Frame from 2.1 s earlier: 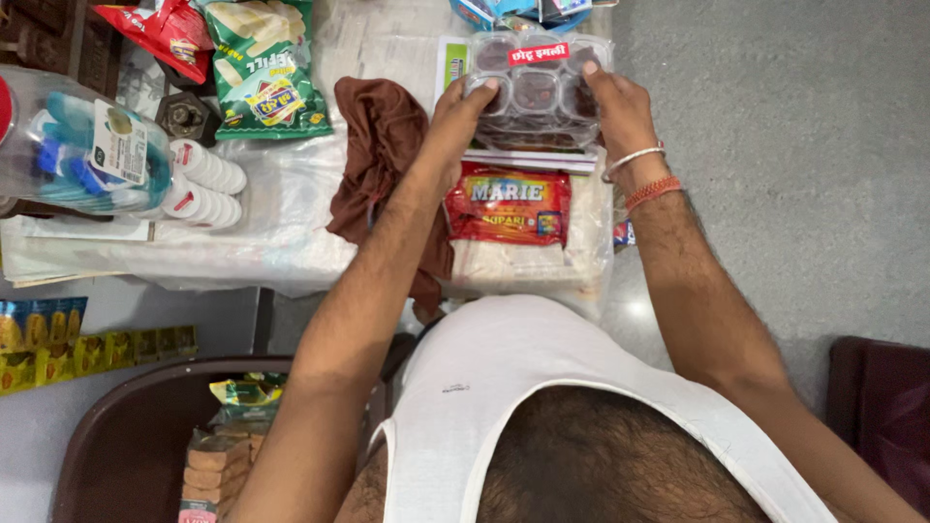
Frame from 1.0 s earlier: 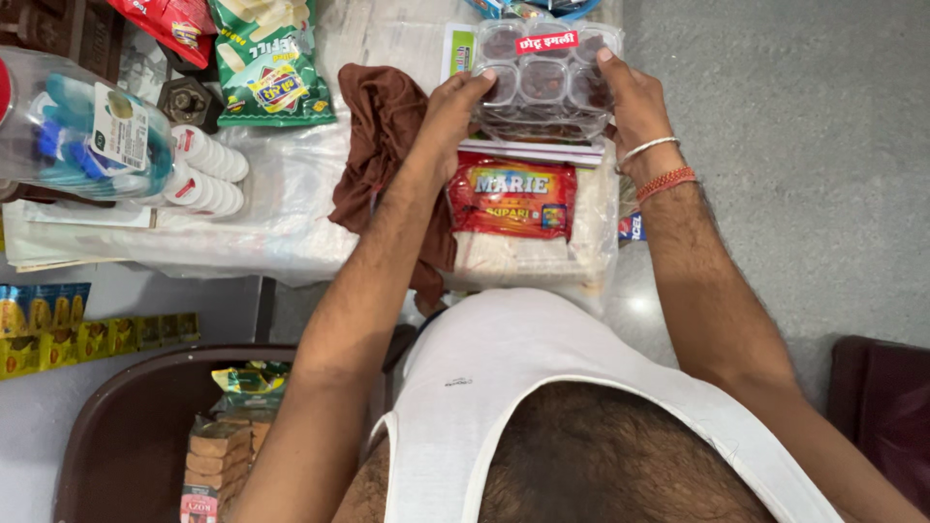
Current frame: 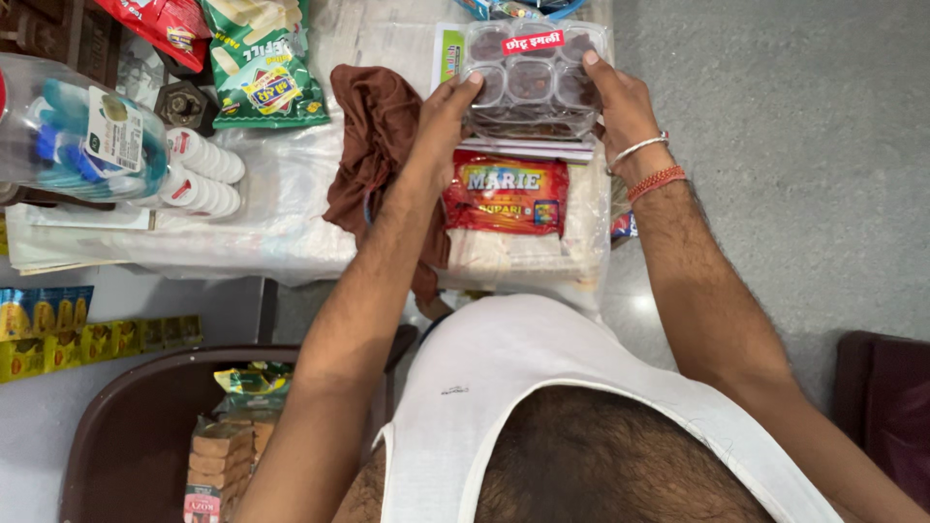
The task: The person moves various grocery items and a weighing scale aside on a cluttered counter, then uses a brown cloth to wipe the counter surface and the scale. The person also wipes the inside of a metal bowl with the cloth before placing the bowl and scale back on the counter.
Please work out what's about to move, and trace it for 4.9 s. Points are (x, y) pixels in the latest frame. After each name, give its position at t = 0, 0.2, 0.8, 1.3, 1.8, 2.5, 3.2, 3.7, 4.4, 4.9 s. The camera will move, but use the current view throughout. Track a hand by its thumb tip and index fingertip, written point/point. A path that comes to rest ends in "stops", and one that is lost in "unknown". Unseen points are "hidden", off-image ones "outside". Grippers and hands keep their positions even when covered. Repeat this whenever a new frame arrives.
clear pack of tamarind cups: (530, 78) (528, 78) (523, 93) (529, 92) (545, 92) (510, 209) (412, 375) outside outside outside
left hand: (473, 79)/(478, 77) (471, 81)/(479, 79) (467, 96)/(476, 92) (473, 95)/(479, 94) (477, 90)/(484, 89) (434, 205)/(440, 187) (338, 361)/(349, 333) outside outside outside
right hand: (592, 59)/(572, 72) (588, 60)/(570, 73) (583, 78)/(563, 86) (589, 75)/(571, 83) (604, 67)/(580, 80) (563, 168)/(546, 175) (468, 310)/(453, 297) (259, 456)/(273, 452) outside outside

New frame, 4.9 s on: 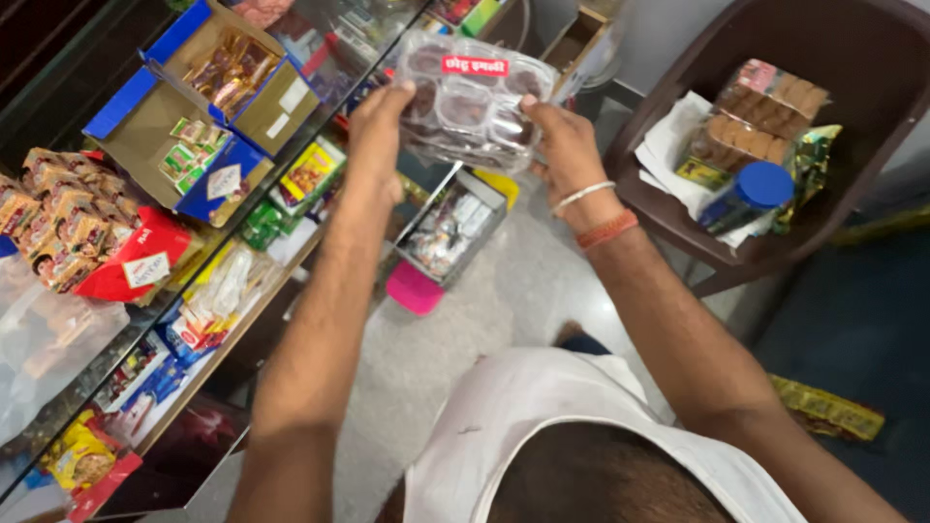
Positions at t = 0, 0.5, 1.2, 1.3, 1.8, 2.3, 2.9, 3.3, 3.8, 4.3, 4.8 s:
clear pack of tamarind cups: (471, 102) (387, 30) (379, 26) (380, 29) outside outside hidden hidden hidden hidden hidden
left hand: (407, 88)/(423, 82) outside/(344, 8) (338, 10)/(346, 8) (340, 12)/(347, 10) (485, 57)/(498, 61) (869, 283)/(893, 274) outside outside outside outside outside
right hand: (530, 102)/(517, 113) (425, 41)/(424, 50) (397, 45)/(412, 42) (402, 50)/(429, 54) (497, 45)/(504, 60) (891, 317)/(895, 286) outside outside outside outside outside

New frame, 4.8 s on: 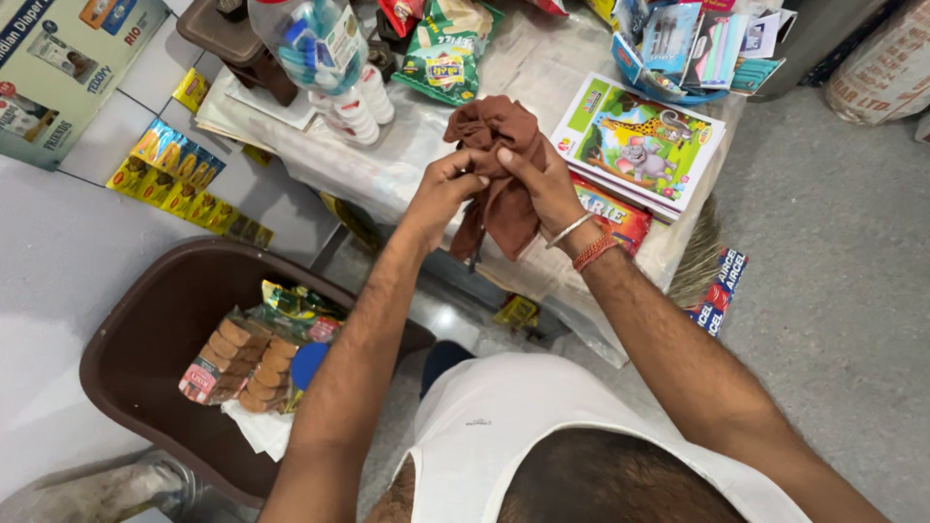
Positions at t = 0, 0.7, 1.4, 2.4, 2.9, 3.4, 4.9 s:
brown cloth: (498, 163) (471, 170) (476, 152) (635, 96) (603, 91) (658, 106) (709, 127)
large red-lidded jar of blue items: (312, 41) (312, 41) (384, 35) (540, 154) (540, 154) (540, 154) (557, 71)
red-lidded jar of white containers: (357, 105) (357, 105) (357, 105) (357, 105) (400, 88) (572, 46) (586, 40)
left hand: (485, 181)/(497, 165) (374, 72)/(333, 40) (410, 1)/outside (454, 70)/(386, 23) (422, 77)/(377, 39) (590, 43)/outside (587, 85)/(549, 26)
right hand: (505, 154)/(504, 129) (481, 198)/(492, 170) (492, 186)/(506, 162) (666, 113)/(682, 91) (634, 106)/(645, 87) (674, 126)/(690, 111) (721, 154)/(739, 137)

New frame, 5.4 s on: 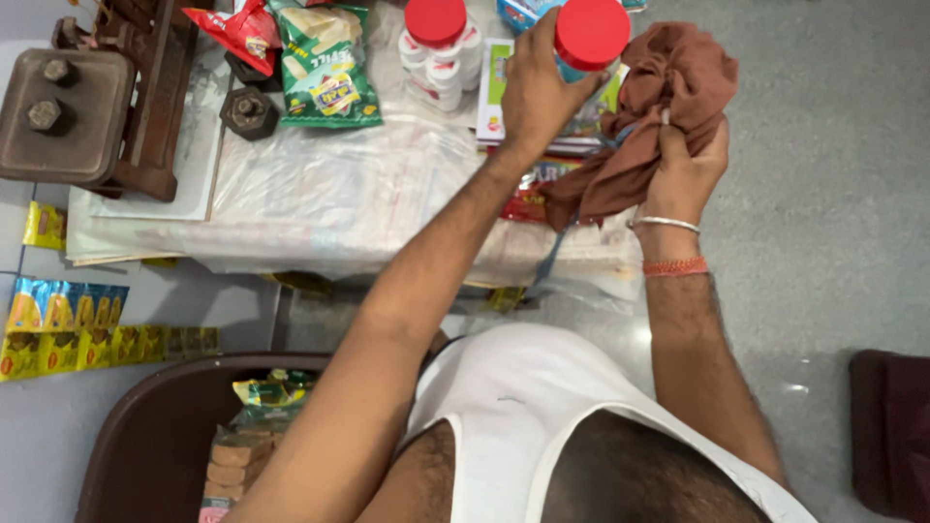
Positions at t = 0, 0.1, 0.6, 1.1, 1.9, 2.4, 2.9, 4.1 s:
brown cloth: (654, 116) (653, 106) (423, 157) (406, 189) (409, 170) (409, 163) (421, 174) (413, 145)
boxy red snack pack: hidden hidden (286, 4) (286, 4) (286, 4) outside outside outside
left hand: (601, 71)/(554, 6) (584, 78)/(536, 10) (337, 132)/(289, 109) (303, 118)/(254, 90) (307, 80)/(263, 50) (336, 23)/outside (341, 2)/outside outside
right hand: (665, 117)/(686, 92) (659, 114)/(680, 90) (421, 179)/(429, 144) (409, 214)/(400, 188) (410, 183)/(403, 154) (367, 120)/(374, 76) (373, 112)/(384, 81) outside

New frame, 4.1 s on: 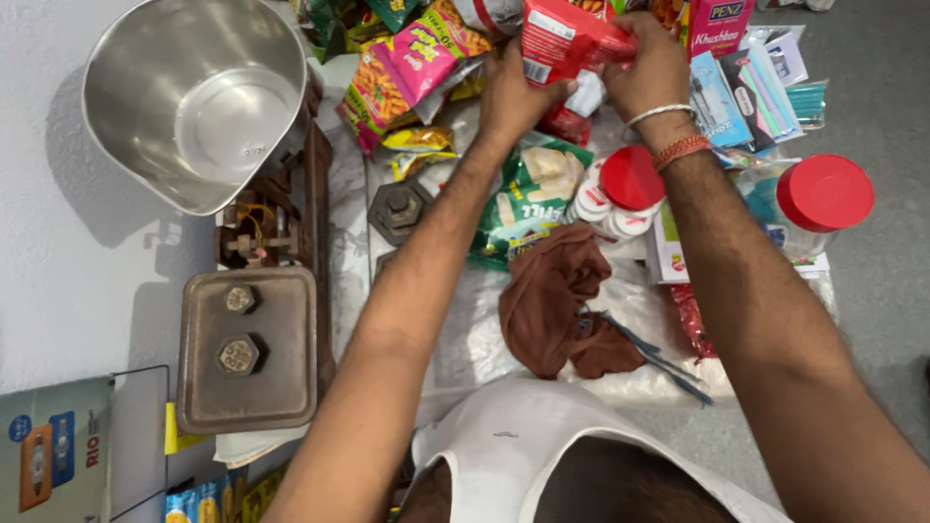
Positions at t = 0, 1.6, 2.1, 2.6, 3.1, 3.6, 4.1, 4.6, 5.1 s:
brown cloth: (559, 305) (559, 305) (559, 305) (559, 305) (559, 305) (559, 305) (559, 305) (511, 302) (507, 307)
green snack packet: (529, 200) (535, 104) (571, 54) outside hidden hidden hidden hidden hidden
boxy red snack pack: (570, 41) (635, 40) stops
pink snack packet: (407, 73) (451, 17) outside (531, 1) (531, 1) hidden hidden hidden hidden
red and orange snack packet: (497, 15) (497, 15) (497, 15) (497, 15) (641, 38) (664, 11) (601, 79) stops
bunch of yellow snack packets: (418, 148) (418, 148) (418, 148) (466, 94) (470, 74) (457, 53) (456, 99) stops
large hexagonal iron weight: (398, 211) (398, 211) (398, 211) (398, 211) (398, 211) (398, 211) (398, 211) (398, 211) (383, 199)
left hand: (571, 88)/(529, 34) (454, 38)/outside outside (450, 36)/(411, 3) (486, 69)/(461, 53) (528, 47)/(496, 28) (443, 168)/(419, 142) (403, 235)/(342, 192) (408, 220)/(358, 159)
right hand: (604, 65)/(621, 24) (557, 67)/(576, 49) outside (583, 55)/outside (538, 118)/(519, 75) (559, 71)/(551, 47) (482, 248)/(472, 178) (504, 314)/(495, 260) (499, 307)/(497, 265)

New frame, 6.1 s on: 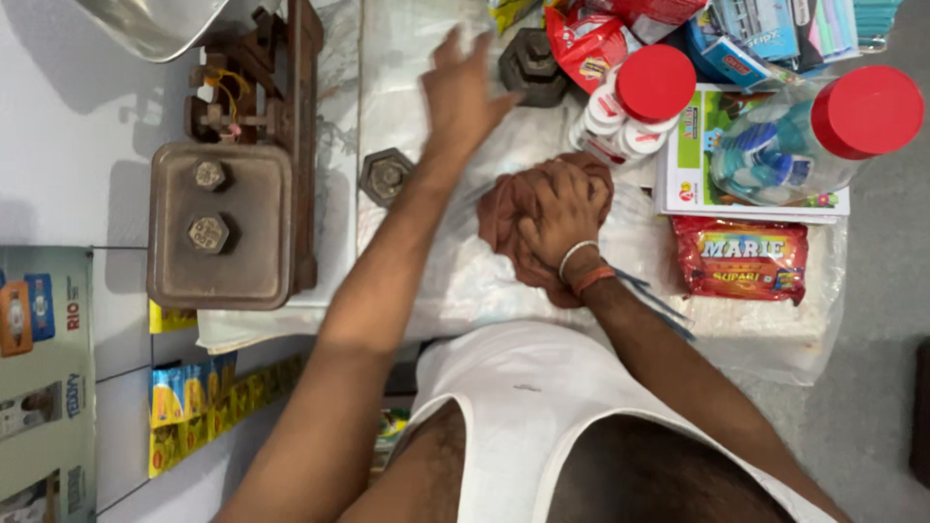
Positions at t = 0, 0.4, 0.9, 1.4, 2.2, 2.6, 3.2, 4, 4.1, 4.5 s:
brown cloth: (529, 225) (543, 227) (673, 218) (769, 195) (481, 249) (471, 223) stops
smaller hexagonal iron weight: (387, 176) (394, 166) (584, 188) (630, 185) (609, 190) stops
balance scale with steel bowl: (235, 119) (235, 119) (235, 119) (235, 119) (235, 119) (235, 119) (228, 101) (385, 70) (398, 71) (420, 74)
left hand: (513, 104)/(481, 35) (417, 191)/(386, 144) (594, 214)/(585, 158) (629, 206)/(625, 157) (327, 178)/(285, 155) (134, 95)/(125, 79) (183, 83)/(235, 107) (344, 52)/(389, 81) (353, 55)/(399, 80) (371, 55)/(416, 79)
right hand: (523, 220)/(530, 177) (541, 219)/(542, 189) (719, 189)/(725, 183) (822, 173)/(829, 164) (481, 243)/(481, 198) (327, 129)/(350, 113) (223, 104)/(293, 93) (402, 76)/(404, 71) (420, 78)/(422, 75) (447, 78)/(440, 82)

